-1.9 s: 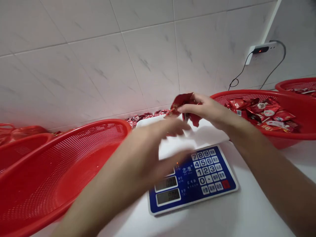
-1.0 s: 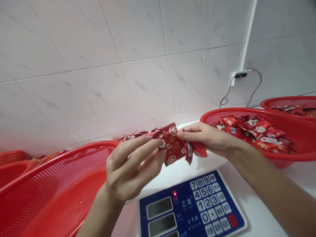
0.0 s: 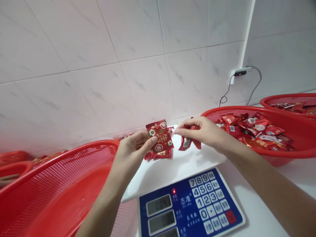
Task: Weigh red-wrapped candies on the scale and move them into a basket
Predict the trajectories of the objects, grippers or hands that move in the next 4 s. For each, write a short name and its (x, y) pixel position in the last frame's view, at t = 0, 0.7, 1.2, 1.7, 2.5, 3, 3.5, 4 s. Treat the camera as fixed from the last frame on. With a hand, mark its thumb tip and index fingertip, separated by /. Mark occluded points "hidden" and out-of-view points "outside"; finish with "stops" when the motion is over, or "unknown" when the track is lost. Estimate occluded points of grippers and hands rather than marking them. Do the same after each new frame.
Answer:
red candy packet with gold flower print: (159, 136) (174, 150) (174, 150) (174, 150) (174, 150) (174, 150) (174, 150) (173, 146)
small red candy packet with white label: (185, 142) (190, 133) (172, 138) (167, 136) (162, 147) stops
plain red candy packet: (197, 141) (201, 135) (184, 148) (192, 145) (201, 128) (201, 128) (207, 124) hidden
left hand: (162, 138)/(159, 141) (153, 136)/(155, 135) (171, 142)/(171, 143) (156, 138)/(158, 143) (149, 139)/(161, 142) (149, 137)/(160, 141) (149, 139)/(159, 141) (185, 137)/(175, 121)
right hand: (171, 138)/(176, 140) (178, 115)/(189, 128) (164, 127)/(173, 136) (172, 125)/(178, 138) (193, 120)/(185, 112) (192, 119)/(186, 112) (197, 116)/(190, 109) (232, 114)/(229, 111)

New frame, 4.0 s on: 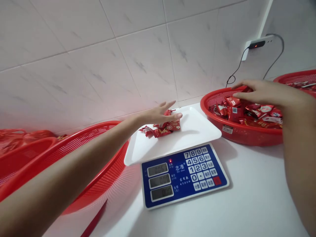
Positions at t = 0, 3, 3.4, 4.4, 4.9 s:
red plastic basket: (86, 174) hidden (16, 177) stops
red plastic basket: (22, 155) (22, 155) hidden hidden (80, 155)
red candy packet with gold flower print: (172, 125) (109, 166) hidden hidden hidden
small pile of red candies: (156, 132) (74, 194) hidden hidden hidden
large red candy packet: hidden hidden hidden (267, 102) (207, 126)
red and white candy packet: hidden hidden hidden (248, 103) (190, 128)
plain red candy packet: hidden hidden hidden (229, 84) (165, 128)

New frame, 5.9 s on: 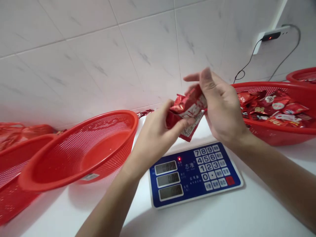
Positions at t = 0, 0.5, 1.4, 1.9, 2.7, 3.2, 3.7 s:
large red candy packet: (187, 117) (166, 107) (149, 100) (158, 102) (153, 101) (151, 104) (169, 121)
red and white candy packet: (201, 101) (192, 106) (182, 112) (186, 121) stops
left hand: (192, 119)/(181, 118) (170, 112)/(166, 107) (145, 105)/(148, 96) (157, 109)/(160, 100) (155, 108)/(155, 100) (152, 109)/(151, 103) (168, 119)/(165, 114)
right hand: (195, 66)/(181, 85) (177, 95)/(174, 105) (184, 114)/(179, 106) (193, 96)/(188, 80) (219, 104)/(215, 100) unknown

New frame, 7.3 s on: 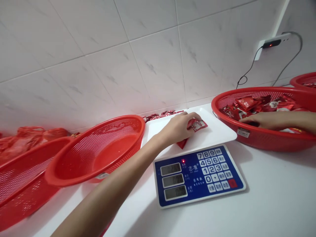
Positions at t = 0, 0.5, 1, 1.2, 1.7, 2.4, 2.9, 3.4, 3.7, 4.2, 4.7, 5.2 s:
large red candy packet: (183, 140) (143, 140) (102, 140) (108, 152) stops
red and white candy packet: (197, 124) (157, 125) (112, 126) (126, 143) stops
red candy packet with gold flower print: hidden hidden (237, 92) (230, 89) (219, 96) (180, 111) (176, 110) (184, 115) (182, 114) (178, 125) stops
dark red candy packet with round white label: hidden hidden (257, 82) (250, 77) (238, 84) (208, 105) (206, 107) (207, 111) (206, 110) (207, 99) (205, 100) (180, 115)
red and black candy packet: hidden hidden hidden hidden hidden hidden hidden hidden hidden (223, 90) (223, 90) (202, 107)

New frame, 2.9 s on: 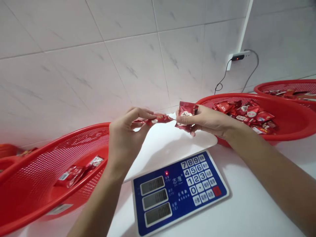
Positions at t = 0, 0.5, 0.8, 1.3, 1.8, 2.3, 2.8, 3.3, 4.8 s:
red candy packet with gold flower print: (156, 119) (165, 124) (163, 123) (160, 135) stops
dark red candy packet with round white label: (187, 115) (187, 119) (187, 118) (187, 107) (185, 108) (160, 125) (161, 123) (162, 123) hidden
red and black candy packet: hidden hidden hidden (201, 98) (201, 98) (182, 115) (185, 115) (184, 112) (167, 124)
left hand: (153, 121)/(156, 122) (149, 125)/(152, 137) (148, 126)/(152, 133) (131, 123)/(134, 129) (137, 121)/(138, 127) (166, 127)/(160, 124) (159, 125)/(154, 127) (149, 126)/(153, 134) (164, 125)/(163, 127)
right hand: (173, 128)/(179, 124) (172, 126)/(180, 124) (172, 124)/(182, 121) (177, 107)/(182, 105) (175, 110)/(181, 105) (163, 131)/(165, 129) (166, 128)/(171, 126) (164, 120)/(168, 125) (160, 138)/(165, 132)

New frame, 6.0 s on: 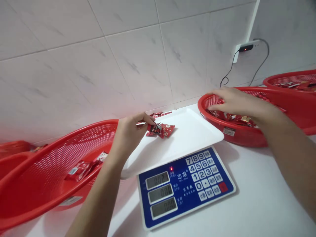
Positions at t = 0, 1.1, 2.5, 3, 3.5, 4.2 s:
red and black candy packet: (155, 129) (158, 138) stops
small red and gold candy: hidden hidden (156, 124) (153, 121) (155, 121) (158, 131)
long dark red candy packet: hidden (221, 106) (180, 108) (186, 103) (187, 103) (157, 116)
dark red candy packet with round white label: hidden hidden (184, 126) (186, 119) (187, 119) (180, 129)
left hand: (144, 126)/(153, 127) (141, 115)/(149, 118) (163, 126)/(166, 123) (155, 123)/(150, 120) (154, 121)/(152, 119) (169, 115)/(165, 117)
right hand: (207, 110)/(204, 99) (227, 106)/(225, 108) (169, 119)/(171, 124) (176, 111)/(175, 117) (177, 111)/(176, 117) (162, 128)/(159, 125)

